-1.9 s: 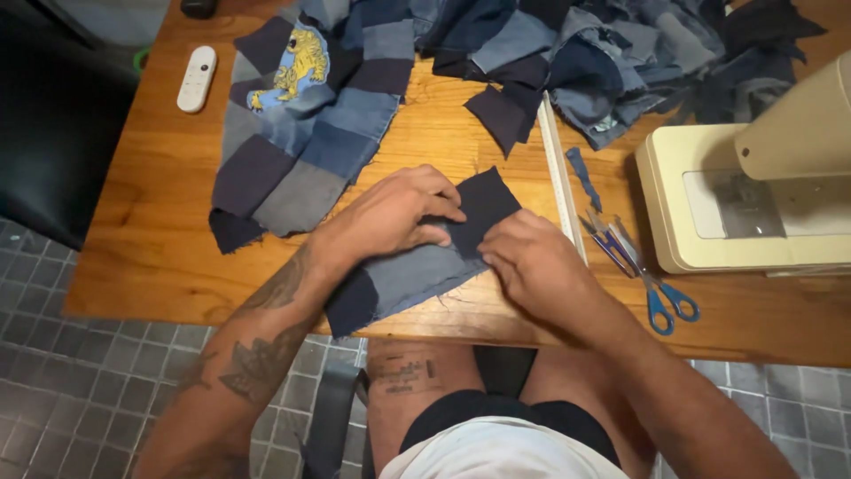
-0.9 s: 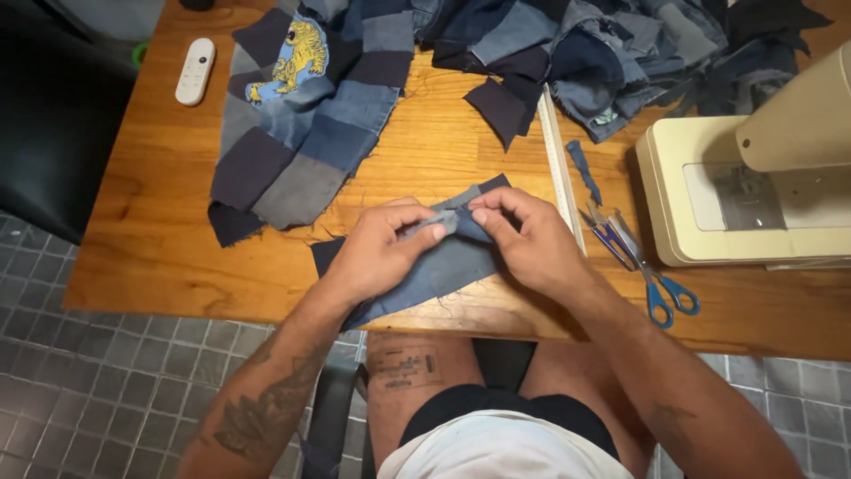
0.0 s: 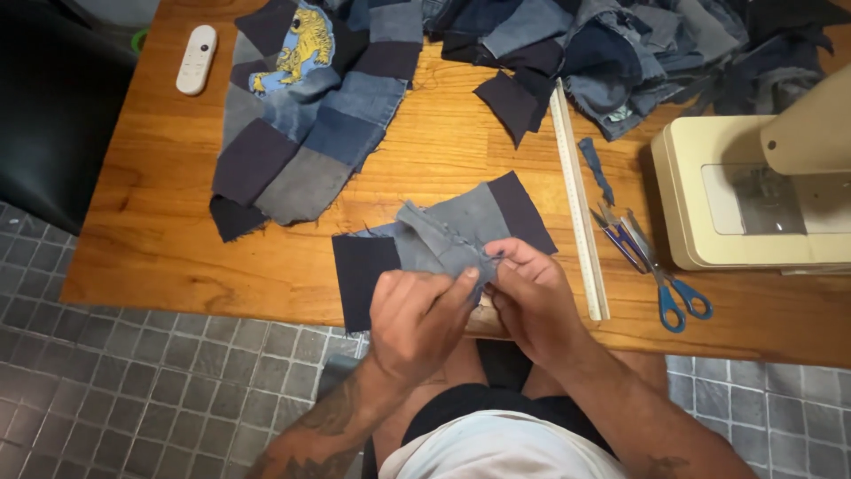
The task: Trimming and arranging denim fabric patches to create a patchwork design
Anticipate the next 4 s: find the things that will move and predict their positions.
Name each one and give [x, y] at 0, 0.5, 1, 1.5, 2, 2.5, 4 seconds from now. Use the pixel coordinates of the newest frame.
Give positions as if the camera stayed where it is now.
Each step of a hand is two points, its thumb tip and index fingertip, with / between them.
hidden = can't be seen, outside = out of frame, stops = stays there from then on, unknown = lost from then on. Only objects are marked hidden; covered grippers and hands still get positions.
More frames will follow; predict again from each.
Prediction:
single-row denim patchwork strip: [445, 239] [446, 240] [449, 238] [451, 240] [445, 214] outside [341, 313]
left hand: [472, 281]/[476, 277] [469, 271]/[464, 264] [462, 270]/[456, 259] [472, 283]/[469, 269] [420, 141]/[413, 112] outside [164, 233]/[176, 235]
right hand: [491, 272]/[488, 256] [488, 265]/[482, 254] [471, 285]/[474, 267] [490, 264]/[486, 257] [523, 150]/[523, 128] outside [449, 300]/[485, 260]

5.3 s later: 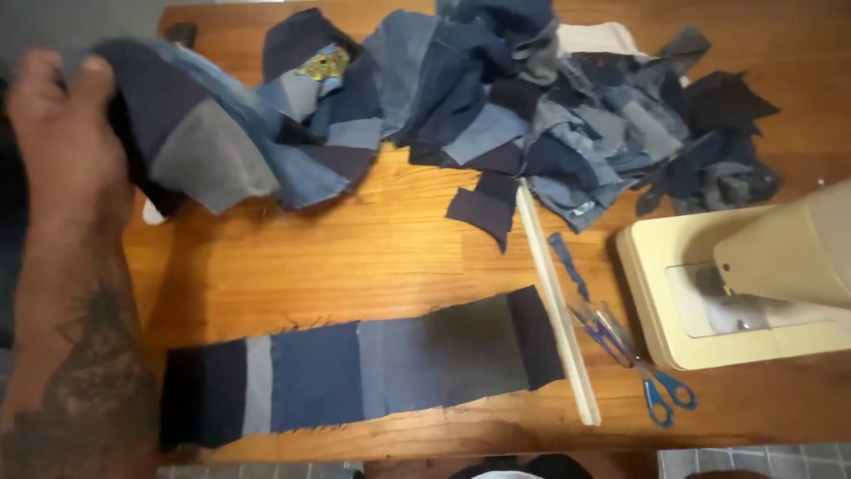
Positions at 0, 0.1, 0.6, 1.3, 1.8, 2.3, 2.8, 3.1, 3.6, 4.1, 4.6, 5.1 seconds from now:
two-row denim patchwork panel: [612, 120] [612, 120] [612, 120] [612, 120] [627, 133] [654, 0] [470, 243] [383, 247] [374, 257] [393, 264] [419, 307] [413, 201]
denim patchwork piece with tiger appliqué: [253, 120] [253, 96] [304, 56] [305, 31] [301, 42] stops
left hand: [98, 60]/[77, 79] [92, 6]/[85, 14] [439, 81]/outside [441, 83]/[443, 84] [646, 148]/[650, 133] outside [425, 211]/[443, 208] [242, 228]/[268, 230] [256, 251]/[236, 244] [362, 285]/[345, 298] [391, 194]/[383, 193] [296, 296]/[256, 299]

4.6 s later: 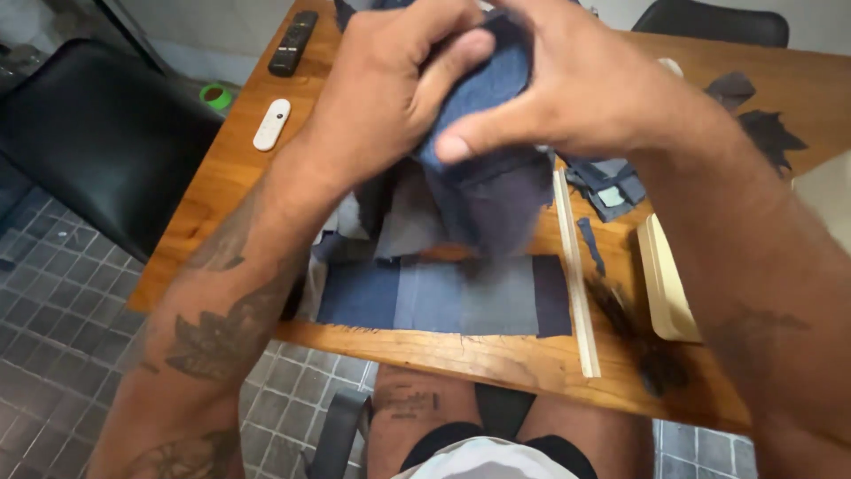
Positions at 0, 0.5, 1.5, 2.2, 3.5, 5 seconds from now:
single-row denim patchwork strip: [406, 295] [406, 295] [406, 295] [406, 295] [414, 325] [408, 302]
two-row denim patchwork panel: [472, 173] [470, 140] [397, 211] [406, 192] stops
left hand: [486, 39]/[479, 43] [372, 184]/[343, 179] [241, 153]/[243, 152] [305, 175]/[300, 161] [251, 305]/[245, 306] [252, 268]/[237, 270]
right hand: [444, 152]/[438, 32] [679, 20]/[646, 10] [553, 168]/[570, 188] [504, 188]/[510, 174] [554, 341]/[552, 325] [569, 279]/[581, 276]

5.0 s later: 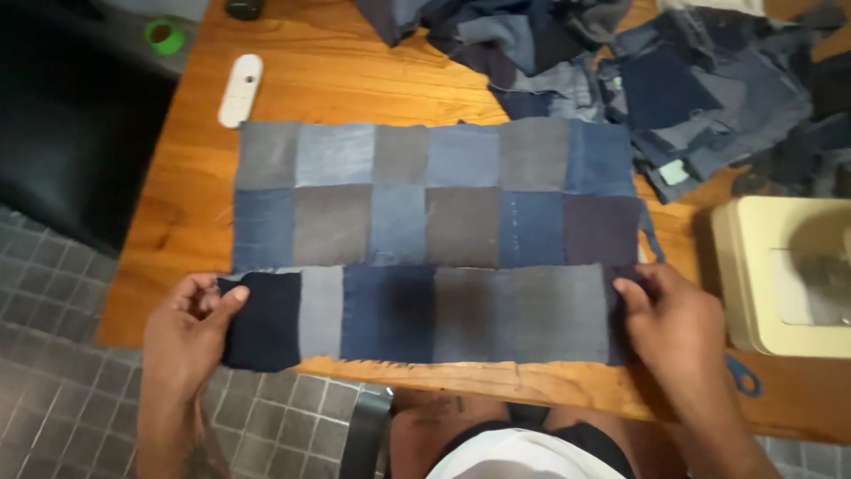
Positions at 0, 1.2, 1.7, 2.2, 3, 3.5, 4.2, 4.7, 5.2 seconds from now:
single-row denim patchwork strip: [432, 315] [455, 313] [451, 315] [423, 317] [381, 315] [384, 326] [496, 282] [486, 293] [419, 319]
left hand: [241, 289]/[223, 293] [270, 299]/[234, 282] [224, 321]/[237, 323] [178, 302]/[177, 300] [189, 297]/[152, 294] [213, 314]/[196, 305] [500, 391]/[474, 343] [266, 352]/[286, 335] [225, 300]/[213, 286]
right hand: [623, 283]/[635, 277] [646, 285]/[653, 277] [644, 286]/[648, 291] [629, 290]/[643, 295] [625, 278]/[632, 280] [585, 357]/[609, 338] [533, 214]/[567, 167] [705, 302]/[714, 263] [627, 294]/[663, 289]

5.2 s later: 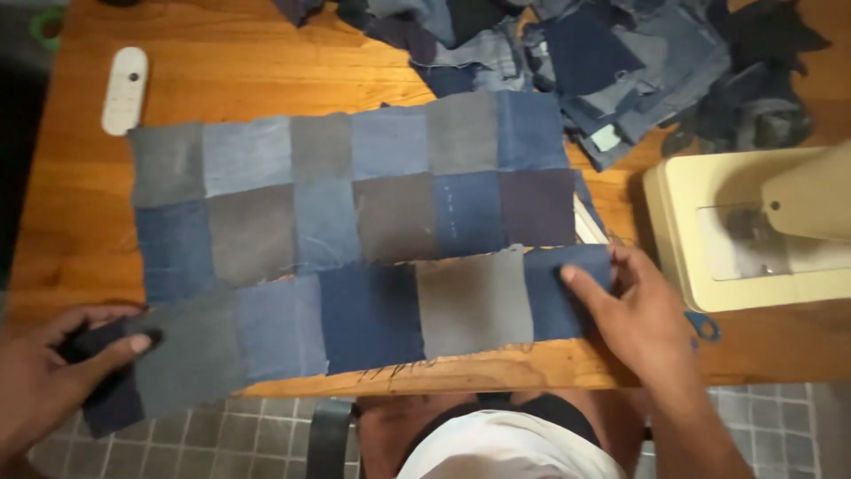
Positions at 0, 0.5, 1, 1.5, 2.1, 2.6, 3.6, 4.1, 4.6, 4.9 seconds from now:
left hand: [148, 331]/[133, 316] [101, 335]/[105, 332] [135, 337]/[131, 326] [139, 325]/[137, 322] [235, 332]/[216, 304] [290, 346]/[202, 288] [334, 355]/[294, 289] [210, 358]/[154, 303] [201, 361]/[141, 300] [266, 380]/[221, 301]
right hand: [567, 271]/[603, 260] [599, 262]/[604, 255] [584, 272]/[601, 270] [604, 263]/[615, 260] [495, 312]/[493, 286] [427, 372]/[427, 295] [446, 358]/[457, 273] [499, 360]/[514, 271] [523, 360]/[523, 277] [484, 377]/[478, 285]

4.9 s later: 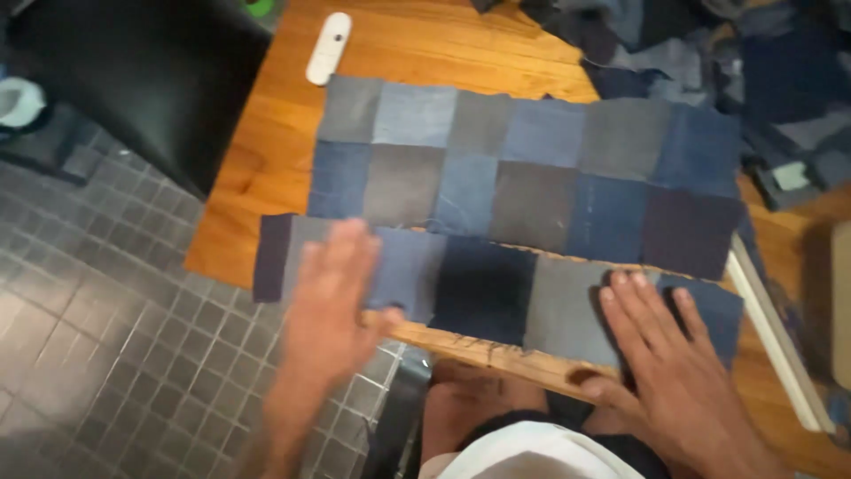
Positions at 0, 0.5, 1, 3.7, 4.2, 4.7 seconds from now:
single-row denim patchwork strip: [481, 290] [482, 290] [484, 291] [468, 284] [474, 282] [504, 295]
left hand: [396, 315]/[376, 238] [300, 261]/[260, 230] [293, 248]/[263, 234] [279, 243]/[251, 220] [283, 236]/[267, 220] [377, 282]/[365, 265]
right hand: [585, 385]/[604, 292] [532, 374]/[541, 284] [542, 379]/[555, 293] outside unknown

